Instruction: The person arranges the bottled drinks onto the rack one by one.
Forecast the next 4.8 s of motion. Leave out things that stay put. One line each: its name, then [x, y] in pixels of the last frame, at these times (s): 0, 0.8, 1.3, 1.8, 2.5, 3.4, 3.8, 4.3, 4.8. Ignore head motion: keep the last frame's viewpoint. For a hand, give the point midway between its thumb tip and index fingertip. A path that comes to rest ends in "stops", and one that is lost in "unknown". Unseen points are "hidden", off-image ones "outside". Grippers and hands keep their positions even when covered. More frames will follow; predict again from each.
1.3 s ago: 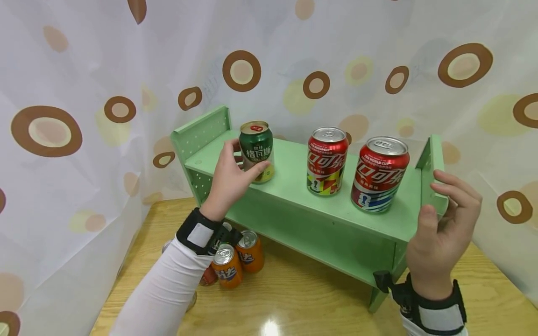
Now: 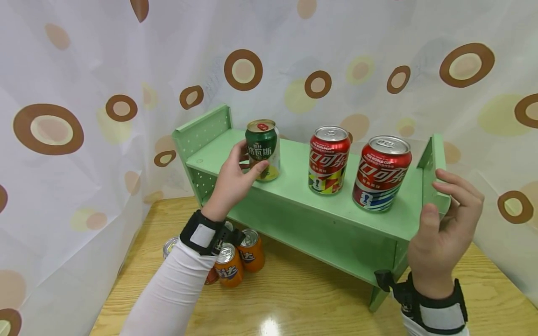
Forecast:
green and yellow kvass can: [263, 150] [265, 150] [265, 149] [265, 150] [266, 150] [266, 150] [268, 149] [275, 149] [280, 149]
left hand: [266, 151] [268, 150] [268, 151] [268, 151] [268, 150] [268, 151] [270, 151] [277, 151] [282, 151]

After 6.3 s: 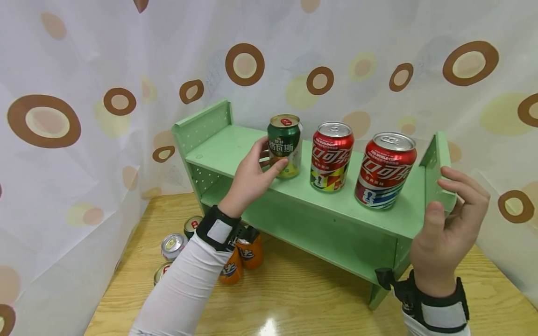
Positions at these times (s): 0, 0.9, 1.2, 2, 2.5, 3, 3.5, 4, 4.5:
green and white kvass can: [162, 274] [162, 274] [162, 274] [162, 274] [162, 274] [162, 274] [162, 274] [176, 286] [175, 285]
left hand: [286, 149] [255, 157] [240, 166] [200, 203] [188, 230] [184, 246] [183, 257] [187, 262] [189, 266]

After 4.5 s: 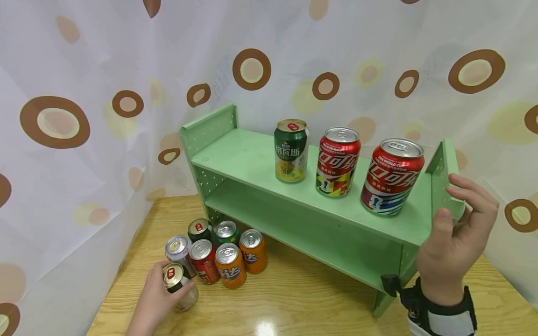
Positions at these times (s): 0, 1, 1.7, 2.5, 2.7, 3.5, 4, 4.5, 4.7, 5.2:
green and white kvass can: [180, 287] [179, 287] [178, 288] [171, 281] [168, 276] [168, 258] [176, 238] [185, 213] [192, 203] [208, 179]
left hand: [193, 268] [193, 272] [192, 272] [181, 263] [177, 260] [175, 241] [183, 220] [192, 195] [200, 185] [217, 165]

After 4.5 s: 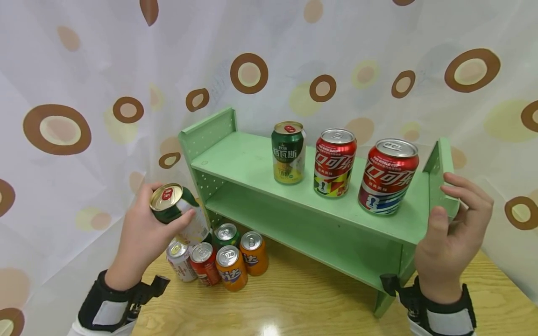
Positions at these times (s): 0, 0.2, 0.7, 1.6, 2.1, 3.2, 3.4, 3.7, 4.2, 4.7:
green and white kvass can: [181, 215] [189, 204] [204, 182] [224, 166] [230, 160] [240, 151] [242, 151] [243, 148] stops
left hand: [191, 198] [199, 189] [216, 168] [234, 152] [240, 146] [250, 137] [251, 136] [254, 134] [256, 132] [251, 145]

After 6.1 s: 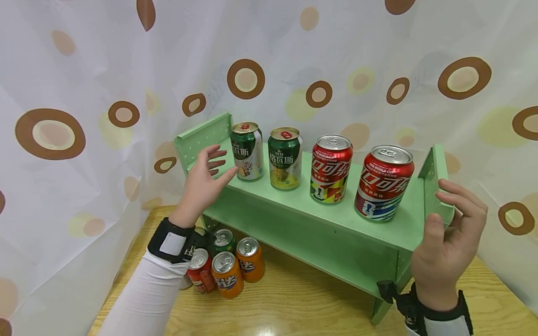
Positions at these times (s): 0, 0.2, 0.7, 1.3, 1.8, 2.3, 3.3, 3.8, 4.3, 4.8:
left hand: [236, 157] [225, 170] [210, 208] [210, 241] [217, 250] [234, 254] [240, 259] [242, 259] [242, 261] [243, 264]

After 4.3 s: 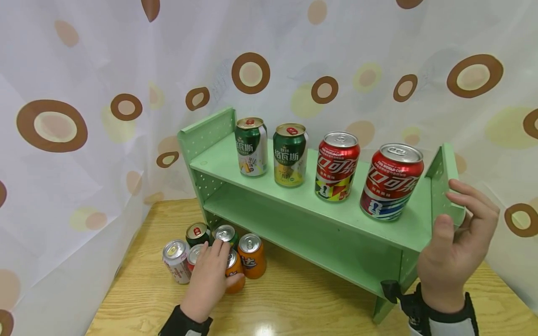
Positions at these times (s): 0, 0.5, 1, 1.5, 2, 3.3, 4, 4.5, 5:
orange Fanta can: [233, 270] [233, 270] [234, 271] [234, 272] [233, 272] [222, 237] [217, 202] [210, 176] [208, 163]
left hand: [244, 258] [245, 261] [246, 262] [247, 263] [246, 263] [236, 225] [230, 191] [222, 165] [220, 151]

